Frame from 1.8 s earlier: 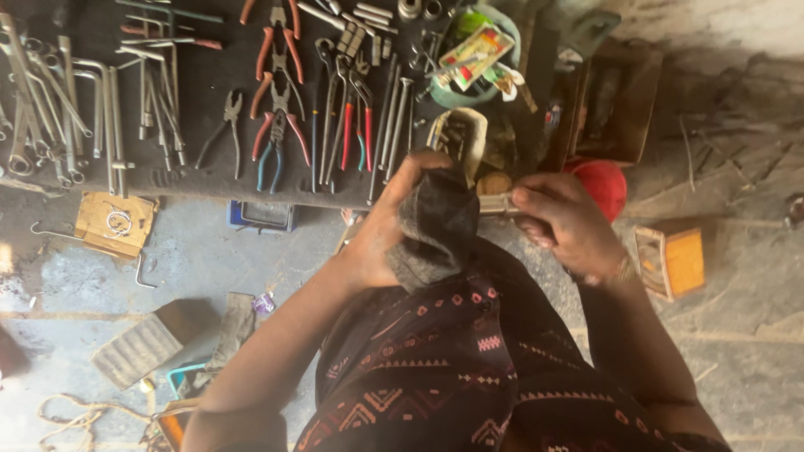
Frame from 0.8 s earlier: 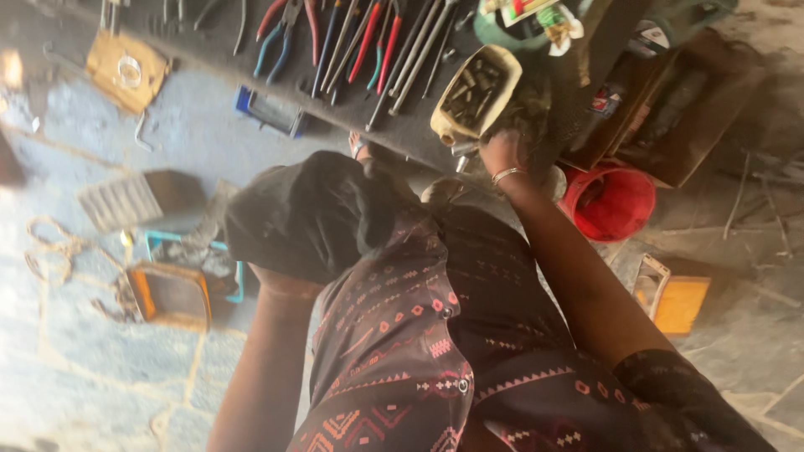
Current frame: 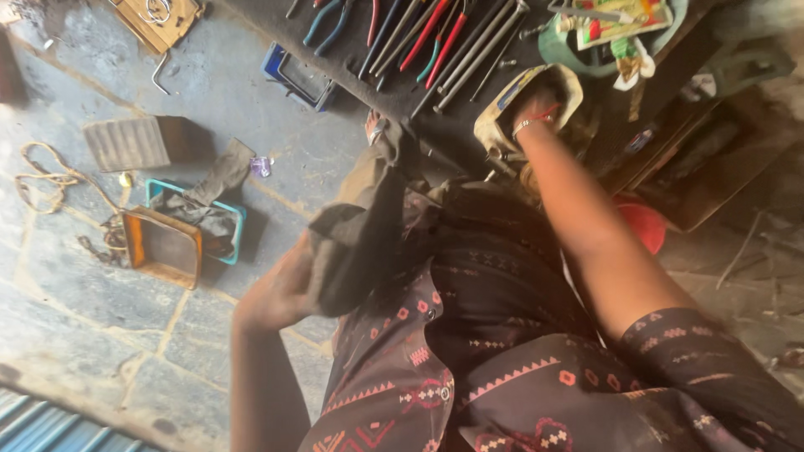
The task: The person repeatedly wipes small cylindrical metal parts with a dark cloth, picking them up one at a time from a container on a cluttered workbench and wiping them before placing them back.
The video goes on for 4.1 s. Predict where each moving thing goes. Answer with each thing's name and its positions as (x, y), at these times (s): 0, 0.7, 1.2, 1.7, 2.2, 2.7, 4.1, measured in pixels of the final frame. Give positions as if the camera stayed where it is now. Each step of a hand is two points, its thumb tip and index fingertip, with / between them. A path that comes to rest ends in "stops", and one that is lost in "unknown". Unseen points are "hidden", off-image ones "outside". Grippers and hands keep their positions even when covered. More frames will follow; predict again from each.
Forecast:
dark cloth: (358, 232) (339, 203) (432, 213) (456, 223) (446, 187) (375, 130) (390, 185)
wide metal socket: hidden (484, 146) (508, 214) (518, 231) (512, 203) (501, 207) (453, 203)
left hand: (336, 296)/(348, 246) (378, 200)/(363, 167) (438, 255)/(444, 226) (452, 276)/(491, 235) (406, 261)/(455, 206) (274, 98)/(428, 107) (376, 245)/(425, 173)
right hand: (523, 114)/(528, 110) (487, 150)/(499, 120) (511, 231)/(520, 193) (520, 246)/(523, 222) (486, 217)/(521, 173) (493, 217)/(531, 193) (444, 222)/(469, 179)

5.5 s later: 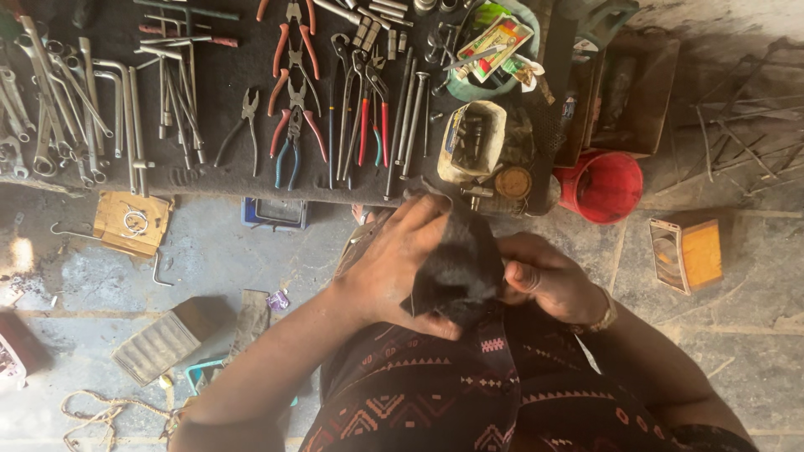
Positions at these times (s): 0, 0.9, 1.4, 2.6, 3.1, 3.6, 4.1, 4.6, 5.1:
dark cloth: (459, 266) (428, 249) (433, 242) (488, 290) (509, 298) (442, 253) (422, 229) (405, 181) (430, 203)
wide metal socket: (505, 276) (560, 271) (568, 261) (569, 242) (603, 252) (516, 199) (489, 203) (504, 166) (495, 184)
left hand: (468, 337)/(482, 268) (417, 240)/(467, 229) (360, 242)/(457, 201) (499, 381)/(521, 343) (500, 385)/(529, 316) (441, 304)/(480, 262) (417, 283)/(443, 206) (407, 208)/(423, 170) (451, 261)/(455, 209)
right hand: (516, 265)/(482, 284) (607, 275)/(533, 289) (547, 293)/(550, 238) (536, 242)/(563, 209) (589, 273)/(594, 219) (546, 224)/(528, 185) (475, 224)/(491, 191) (529, 165)/(498, 155) (501, 192)/(491, 164)

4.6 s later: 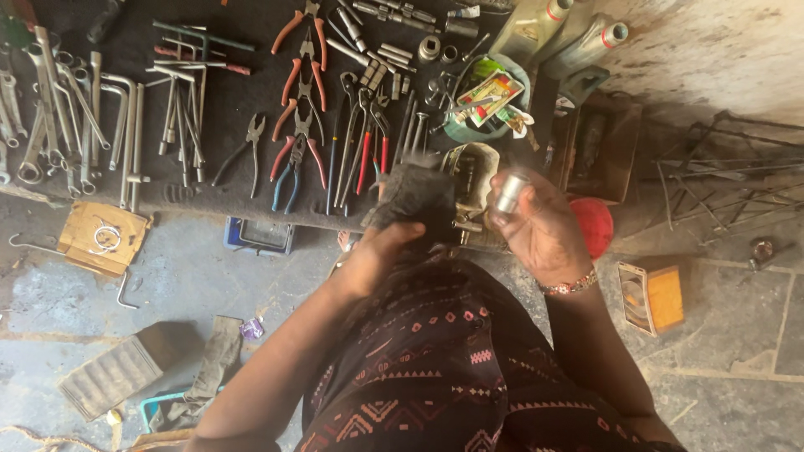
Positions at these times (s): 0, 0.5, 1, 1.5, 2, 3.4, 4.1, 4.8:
dark cloth: (417, 203) (442, 224) (452, 234) (440, 208) (425, 232) (454, 303) (450, 394) (444, 338)
wide metal socket: (510, 193) (501, 210) (490, 236) (566, 221) hidden hidden hidden hidden
left hand: (419, 228)/(434, 195) (460, 279)/(466, 230) (454, 284)/(454, 223) (403, 221)/(432, 222) (436, 253)/(451, 227) (398, 336)/(406, 287) (466, 332)/(481, 314) (465, 286)/(461, 271)
right hand: (533, 193)/(504, 183) (507, 217)/(497, 192) (507, 224)/(489, 248) (583, 217)/(572, 205) (511, 197)/(514, 189) (476, 229)/(475, 234) (515, 416)/(510, 408) (443, 274)/(432, 266)

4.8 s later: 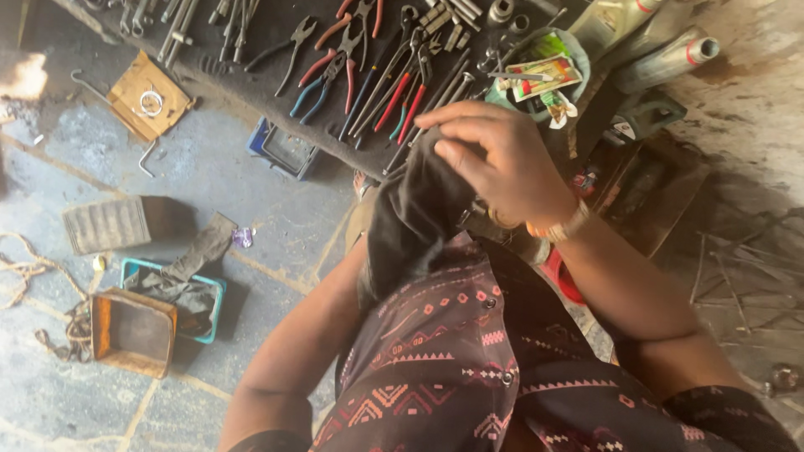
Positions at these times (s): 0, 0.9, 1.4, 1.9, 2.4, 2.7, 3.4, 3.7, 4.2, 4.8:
dark cloth: (412, 220) (384, 211) (408, 187) (412, 150) (388, 123) (388, 134) (412, 69) (415, 96) (415, 91) (434, 133)
long metal socket: hidden hidden (494, 187) (501, 171) (453, 126) (438, 142) (482, 86) (514, 82) (482, 33) (481, 137)
left hand: (454, 188)/(457, 170) (394, 207)/(399, 204) (437, 192)/(443, 184) (423, 165)/(440, 153) (408, 132)/(428, 128) (390, 104)/(417, 113) (421, 81)/(446, 64) (435, 98)/(450, 93) (462, 83)/(477, 90) (449, 141)/(443, 144)
right hand: (442, 146)/(434, 138) (493, 159)/(500, 161) (503, 182)/(495, 187) (486, 175)/(497, 160) (444, 143)/(464, 123) (426, 176)/(428, 161) (472, 103)/(472, 93) (473, 86)/(502, 62) (477, 99)/(540, 21) (482, 117)/(479, 78)

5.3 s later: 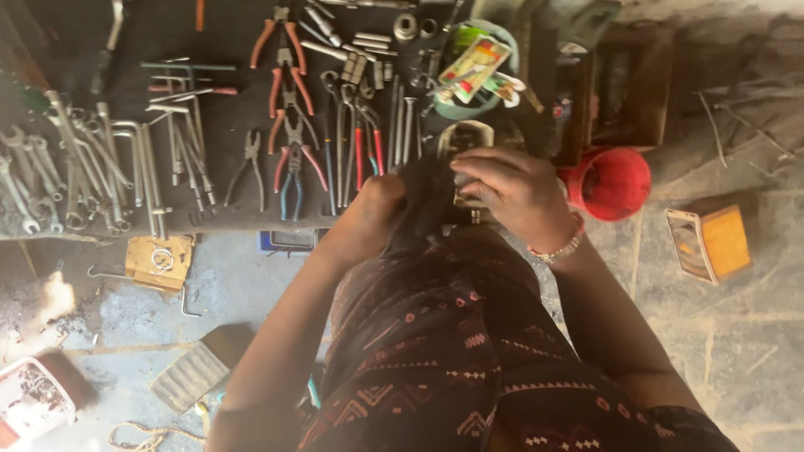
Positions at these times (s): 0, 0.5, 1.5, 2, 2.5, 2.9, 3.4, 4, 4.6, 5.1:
dark cloth: (421, 205) (477, 205) (514, 239) (438, 273) (428, 290) (413, 326) (398, 337) (394, 303) (415, 245) (437, 207)
long metal socket: (462, 180) (511, 184) (559, 199) (526, 161) hidden hidden hidden hidden hidden hidden
slim metal socket: hidden hidden hidden hidden hidden hidden hidden hidden (479, 152) (491, 213)
left hand: (401, 203)/(398, 202) (465, 173)/(502, 182) (516, 249)/(520, 237) (465, 275)/(464, 250) (450, 300)/(430, 267) (447, 311)/(427, 289) (399, 330)/(393, 300) (372, 302)/(384, 267) (426, 243)/(420, 226) (457, 210)/(454, 196)
right hand: (463, 182)/(457, 163) (527, 188)/(523, 165) (574, 203)/(558, 185) (527, 154)/(527, 155) (474, 144)/(471, 142) (471, 161)/(473, 158) (478, 157)/(481, 154) (455, 146)/(456, 151) (491, 173)/(498, 182) (494, 227)/(476, 218)

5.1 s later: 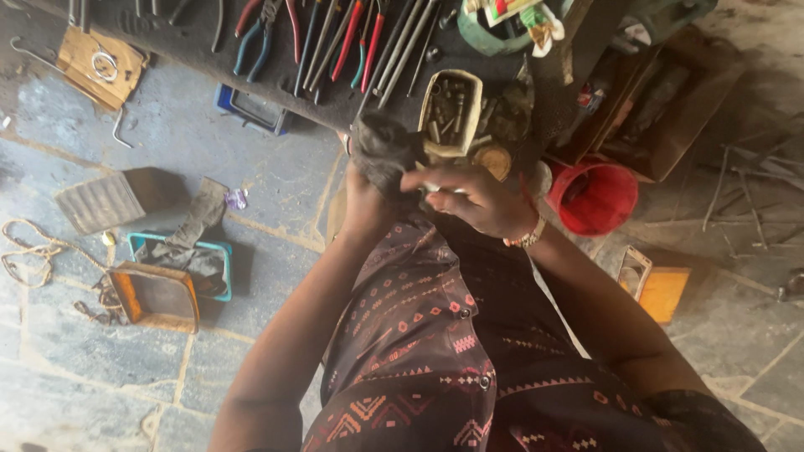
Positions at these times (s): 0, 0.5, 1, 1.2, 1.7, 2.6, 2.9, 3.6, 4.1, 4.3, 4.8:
dark cloth: (387, 153) (433, 172) (428, 155) (413, 161) (401, 155) (429, 187) (392, 192) (385, 200) (426, 202) (421, 207) (421, 195)
slim metal socket: (431, 186) (473, 182) (469, 174) (469, 155) (487, 126) (491, 107) stops
small metal socket: hidden hidden hidden (479, 189) (498, 163) (477, 170) (491, 151) (499, 142) (480, 184) (492, 190) (453, 188)
left hand: (406, 166)/(409, 150) (453, 185)/(451, 162) (434, 166)/(439, 139) (405, 148)/(404, 130) (391, 147)/(423, 139) (444, 223)/(452, 182) (388, 199)/(422, 204) (355, 185)/(422, 185) (449, 257)/(460, 207) (425, 240)/(451, 197) (437, 190)/(447, 192)
right hand: (429, 202)/(418, 184) (460, 188)/(476, 163) (461, 178)/(459, 161) (495, 154)/(461, 160) (484, 128)/(486, 138) (479, 173)/(469, 177) (495, 148)/(496, 165) (495, 155)/(493, 129) (471, 198)/(473, 180) (501, 196)/(481, 190) (458, 210)/(442, 174)

